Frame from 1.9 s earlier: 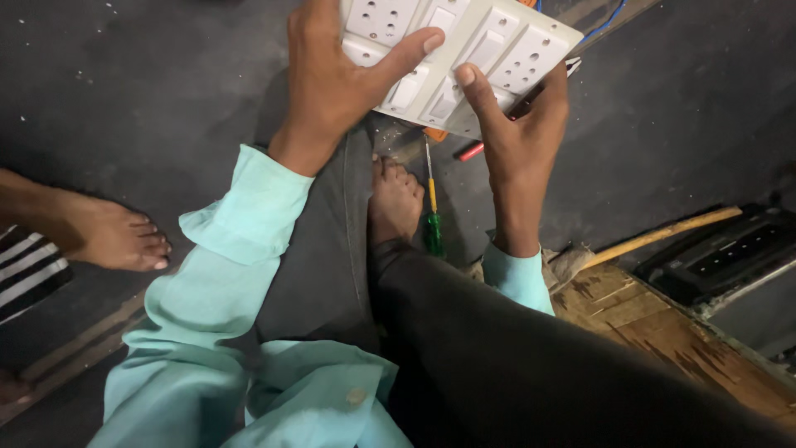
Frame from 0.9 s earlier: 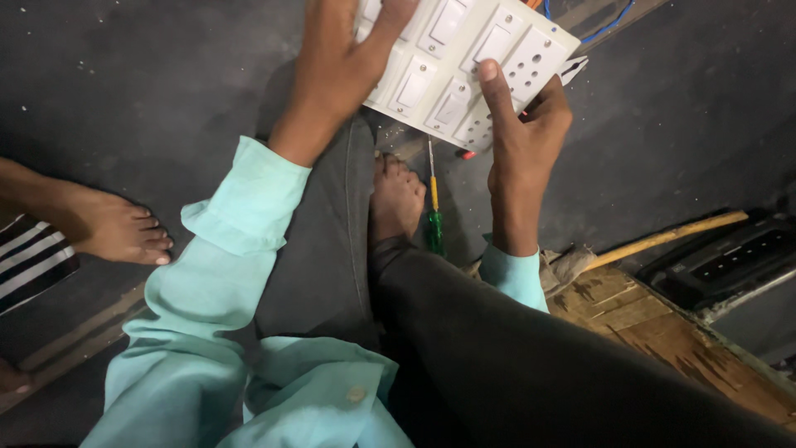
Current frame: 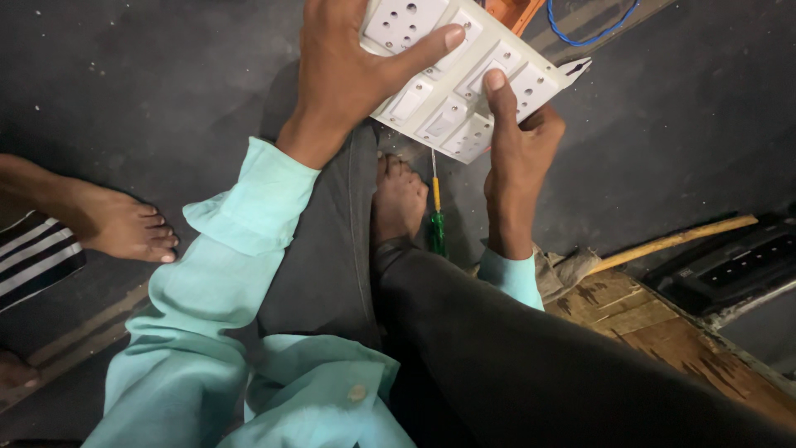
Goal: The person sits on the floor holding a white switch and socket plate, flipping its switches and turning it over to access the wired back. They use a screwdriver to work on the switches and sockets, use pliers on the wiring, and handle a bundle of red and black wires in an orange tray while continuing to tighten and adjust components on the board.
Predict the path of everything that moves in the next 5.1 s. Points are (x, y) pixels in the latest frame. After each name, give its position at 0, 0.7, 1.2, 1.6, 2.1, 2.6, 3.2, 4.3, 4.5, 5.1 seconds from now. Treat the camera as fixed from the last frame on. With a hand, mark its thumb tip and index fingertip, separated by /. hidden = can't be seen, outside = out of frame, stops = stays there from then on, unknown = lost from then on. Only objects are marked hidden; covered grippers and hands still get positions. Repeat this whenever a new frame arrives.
white switch and socket plate: (458, 73) (486, 40) (493, 21) (515, 29) (530, 20) outside (545, 9) outside outside outside
left hand: (453, 39)/outside (433, 63)/outside (434, 72)/outside (444, 89)/outside (470, 47)/outside (479, 64)/outside (490, 35)/outside (495, 67)/outside (514, 66)/outside outside
right hand: (496, 78)/(494, 74) (494, 76)/(542, 45) (479, 96)/(550, 35) (518, 76)/(572, 28) (514, 93)/(588, 39) (530, 83)/(632, 0) (560, 65)/(613, 19) (555, 58)/(644, 7) (573, 64)/(656, 9) outside

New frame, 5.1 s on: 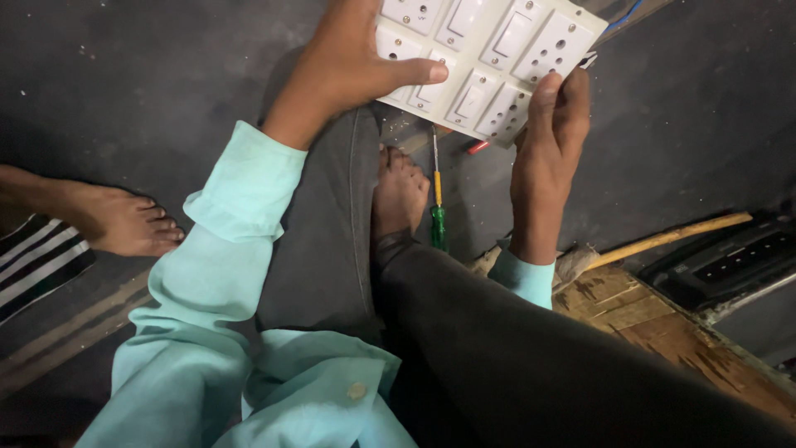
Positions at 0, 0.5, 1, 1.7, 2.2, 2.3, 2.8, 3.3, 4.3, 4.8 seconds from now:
white switch and socket plate: (479, 55) (474, 15) (486, 18) (440, 6) outside outside outside (429, 7) (428, 28) (437, 28)
left hand: (441, 72)/(425, 1) (436, 61)/outside (448, 54)/outside (433, 96)/outside (327, 10)/(424, 0) outside/(425, 4) outside outside outside/(337, 18) outside
right hand: (550, 78)/(539, 65) (480, 67)/(551, 11) (499, 47)/(558, 26) (423, 104)/(463, 60) (382, 120)/(380, 73) (383, 119)/(366, 62) (437, 81)/(457, 55) (411, 97)/(424, 40) (418, 95)/(436, 51) (426, 92)/(443, 62)

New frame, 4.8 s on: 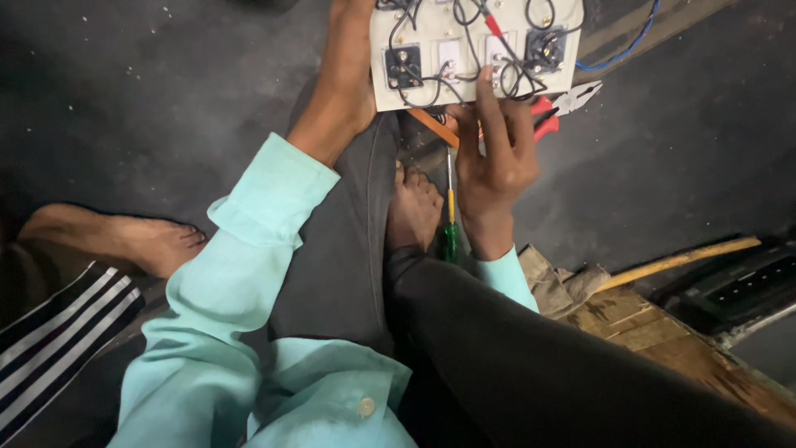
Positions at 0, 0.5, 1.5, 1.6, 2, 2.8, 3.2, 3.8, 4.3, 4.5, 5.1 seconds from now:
white switch and socket plate: (475, 37) (473, 30) (462, 8) (467, 6) (454, 26) (429, 27) (441, 36) (441, 43) (462, 81) (462, 79) (468, 90)
red-handled pliers: (553, 109) (553, 109) (553, 109) (553, 109) (553, 109) (522, 116) (514, 131) (513, 173) (453, 184) stops
left hand: outside outside outside outside outside (347, 1)/(369, 35) (361, 16)/(378, 54) (375, 28)/(389, 47) (419, 78)/(416, 63) (417, 81)/(414, 65) (419, 98)/(409, 87)
right hand: (459, 104)/(485, 69) (456, 103)/(481, 71) (454, 92)/(478, 61) (448, 96)/(476, 66) (431, 109)/(468, 75) (510, 146)/(530, 132) (487, 132)/(527, 139) (506, 191)/(508, 170) (457, 208)/(446, 179) (456, 215)/(440, 186) (461, 213)/(441, 186)

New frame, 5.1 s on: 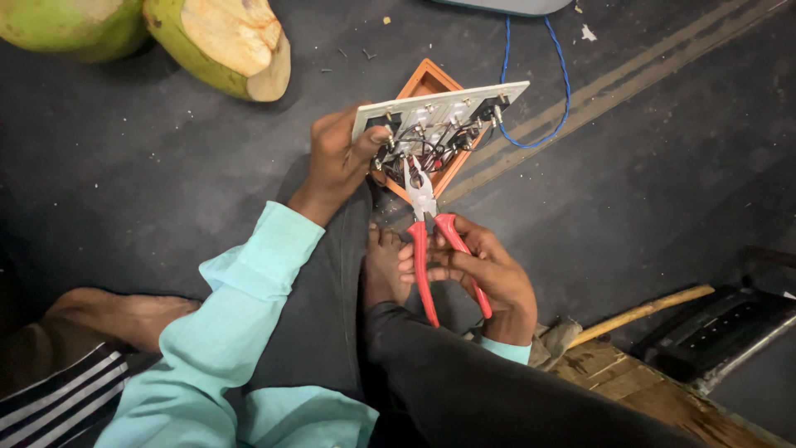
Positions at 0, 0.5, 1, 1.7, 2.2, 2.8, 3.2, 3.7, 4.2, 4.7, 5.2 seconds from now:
white switch and socket plate: (435, 124) (437, 127) (434, 123) (437, 132) (429, 122) (397, 97) (358, 76) (358, 77) (367, 87) (384, 91) (412, 129)
red-handled pliers: (429, 224) (431, 225) (427, 223) (421, 223) (424, 223) (435, 244) (495, 216) (484, 211) stops
green and yellow screwdriver: (427, 261) (427, 261) (427, 261) (427, 261) (427, 261) (427, 261) (427, 261) (427, 261) (425, 273) (442, 255) (461, 233)
orange plastic tray: (427, 131) (427, 131) (427, 131) (427, 131) (427, 131) (427, 131) (427, 131) (427, 131) (420, 149) (436, 83) (436, 83)
left hand: (387, 130)/(379, 128) (387, 133)/(378, 127) (386, 127)/(375, 126) (404, 147)/(387, 131) (364, 133)/(366, 123) (326, 101)/(333, 115) (286, 71)/(314, 93) (256, 60)/(300, 44) (311, 68)/(330, 51) (348, 87)/(353, 77) (377, 127)/(384, 112)
right hand: (442, 255)/(419, 229) (443, 256)/(419, 233) (440, 259)/(430, 238) (430, 260)/(424, 240) (437, 267)/(424, 242) (450, 286)/(440, 252) (487, 233)/(498, 226) (411, 231)/(429, 220) (417, 233)/(429, 230) (467, 224)/(460, 218) (470, 201)/(473, 185)

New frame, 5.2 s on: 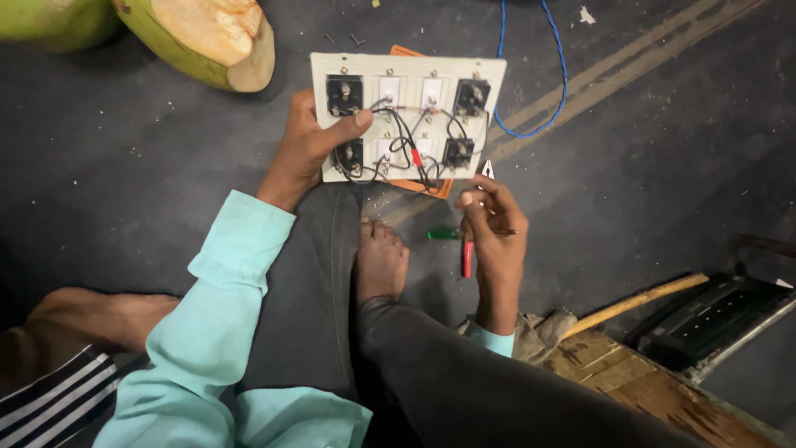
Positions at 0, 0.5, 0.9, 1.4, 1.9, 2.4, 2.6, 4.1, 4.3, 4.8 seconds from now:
white switch and socket plate: (405, 119) (414, 133) (412, 136) (406, 130) (360, 88) (409, 88) (453, 112) (437, 121) (417, 120) (425, 136)
green and yellow screwdriver: (458, 233) (456, 237) (449, 237) (447, 226) (432, 240) (411, 267) (426, 248) stops
left hand: (368, 118)/(376, 101) (344, 86)/(380, 99) (336, 76)/(380, 98) (339, 72)/(381, 94) (293, 54)/(346, 51) (403, 116)/(402, 69) (379, 105)/(366, 65) (408, 126)/(382, 88) (391, 107)/(371, 84) (403, 130)/(380, 96)
right hand: (467, 196)/(470, 179) (463, 193)/(457, 194) (458, 194)/(453, 193) (447, 192)/(448, 181) (438, 207)/(436, 204) (397, 192)/(425, 154) (466, 180)/(456, 151) (436, 149)/(471, 132) (420, 153)/(457, 129) (449, 145)/(475, 134)

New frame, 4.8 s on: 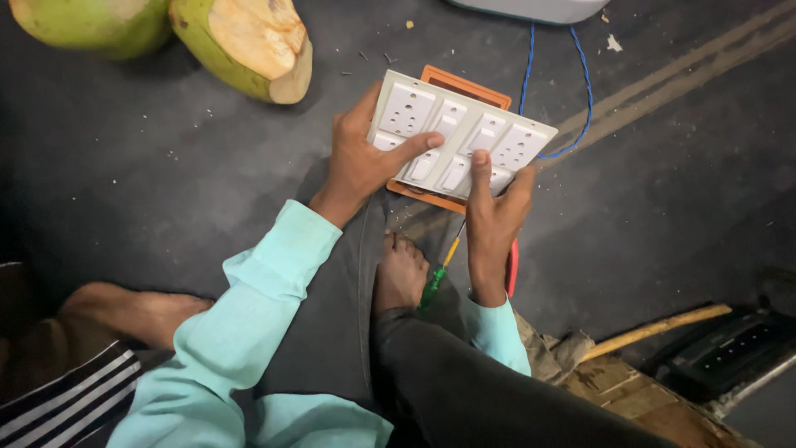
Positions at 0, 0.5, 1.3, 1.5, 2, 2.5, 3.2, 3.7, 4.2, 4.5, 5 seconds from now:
white switch and socket plate: (458, 143) (455, 152) (472, 149) (471, 152) (472, 151) (467, 146) (466, 143) (474, 136) (457, 131) (488, 122) (440, 120)
left hand: (437, 135)/(416, 99) (440, 134)/(419, 109) (443, 168)/(416, 98) (443, 173)/(411, 89) (441, 189)/(410, 85) (448, 157)/(422, 94) (448, 162)/(419, 89) (442, 175)/(403, 85) (433, 118)/(409, 84) (439, 115)/(405, 51) (418, 120)/(428, 107)
right hand: (482, 153)/(507, 144) (483, 158)/(495, 154) (470, 185)/(508, 149) (459, 196)/(505, 156) (478, 184)/(506, 155) (469, 177)/(514, 154) (455, 190)/(514, 156) (474, 159)/(520, 138) (477, 161)/(506, 130) (493, 173)/(557, 137) (404, 205)/(436, 146)

